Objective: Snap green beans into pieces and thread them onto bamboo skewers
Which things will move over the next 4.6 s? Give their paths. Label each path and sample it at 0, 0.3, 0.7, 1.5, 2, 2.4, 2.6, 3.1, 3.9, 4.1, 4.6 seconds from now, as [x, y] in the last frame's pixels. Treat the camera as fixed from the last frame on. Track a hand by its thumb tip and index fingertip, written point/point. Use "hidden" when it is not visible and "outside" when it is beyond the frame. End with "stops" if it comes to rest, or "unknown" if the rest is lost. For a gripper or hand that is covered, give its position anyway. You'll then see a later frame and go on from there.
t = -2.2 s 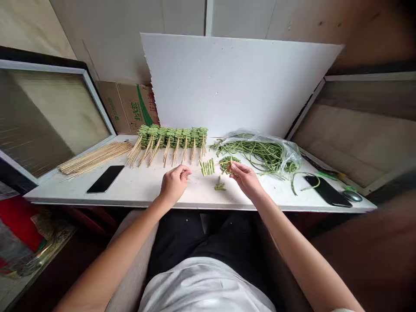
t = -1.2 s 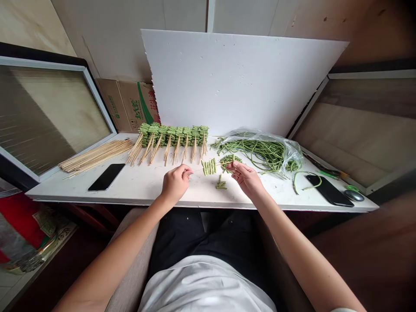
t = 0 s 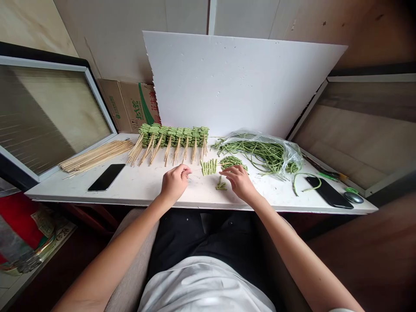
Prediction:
short green bean piece: [220, 180] [221, 180] [229, 168] [225, 168] [225, 167] [229, 168] [223, 172] hidden hidden hidden hidden
short green bean piece: hidden hidden [222, 184] [222, 184] [222, 184] [222, 184] [222, 184] [219, 184] [236, 169] stops
left hand: [186, 170]/[189, 173] [189, 173]/[192, 176] [188, 172]/[191, 174] [187, 172]/[191, 174] [188, 172]/[191, 174] [188, 173]/[192, 176] [192, 175]/[195, 179] [187, 171]/[190, 173] stops
right hand: [228, 176]/[218, 172] [226, 178]/[219, 180] [229, 168]/[228, 165] [234, 163]/[230, 163] [233, 164]/[231, 162] [231, 165]/[230, 165] [224, 170]/[224, 172] [221, 183]/[216, 183] [232, 167]/[232, 169] [235, 164]/[234, 166] [233, 165]/[230, 166]

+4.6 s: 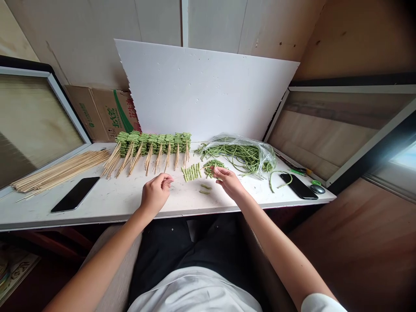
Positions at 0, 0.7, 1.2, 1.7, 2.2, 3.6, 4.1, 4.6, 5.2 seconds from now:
short green bean piece: [206, 186] [206, 186] [206, 186] [206, 186] [206, 186] [206, 186] [207, 178] [211, 173] [212, 172]
right hand: [213, 170]/[211, 171] [213, 170]/[212, 169] [213, 170]/[213, 171] [212, 170]/[210, 173] [211, 171]/[210, 172] [205, 177]/[203, 174] [205, 177]/[207, 179] [213, 168]/[211, 171] [212, 170]/[211, 171]

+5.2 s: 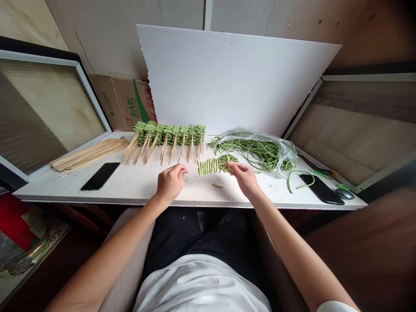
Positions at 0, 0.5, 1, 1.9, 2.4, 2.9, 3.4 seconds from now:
short green bean piece: [218, 185] [218, 185] [218, 185] [226, 168] stops
right hand: [229, 163]/[226, 165] [226, 165]/[226, 167] [221, 168]/[221, 169] [231, 162]/[228, 165] [231, 161]/[226, 163] [231, 162]/[227, 164] [228, 164]/[226, 165]

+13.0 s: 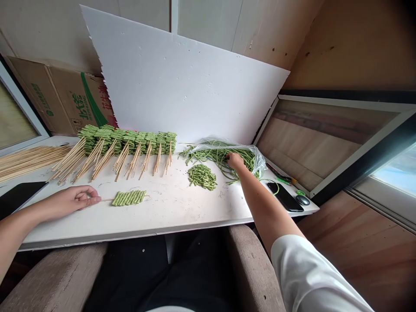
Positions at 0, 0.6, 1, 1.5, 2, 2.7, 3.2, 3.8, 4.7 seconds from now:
bamboo skewer with green bean pieces: [127, 198] [127, 198] [126, 198] [127, 198] hidden hidden [73, 213] stops
long green bean: hidden hidden hidden [239, 140] [242, 104] [135, 172] [130, 181] [127, 206] [104, 210]
right hand: [229, 160]/[228, 157] [228, 160]/[226, 160] [227, 160]/[227, 159] [235, 141]/[238, 142] [238, 101]/[254, 104] [135, 186]/[147, 181] [182, 192]/[181, 188] [173, 196]/[175, 192] [165, 210]/[162, 206]

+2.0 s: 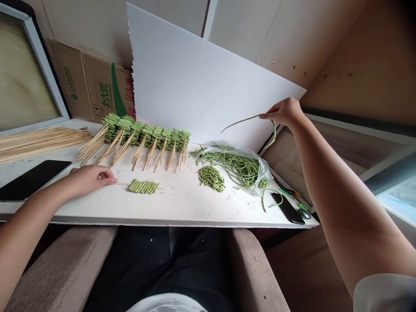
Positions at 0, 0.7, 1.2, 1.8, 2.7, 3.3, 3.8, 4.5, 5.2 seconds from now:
long green bean: [261, 115] [168, 166] [156, 173] [148, 196] [134, 196] [129, 188] [128, 183] [134, 187] [145, 191]
right hand: [258, 112]/[272, 116] [172, 179]/[178, 176] [204, 190]/[201, 186] [193, 193]/[193, 189] [188, 204]/[185, 200] [191, 196]/[190, 199] [216, 175]/[218, 176] [189, 193]/[189, 195] [187, 200]/[185, 197]

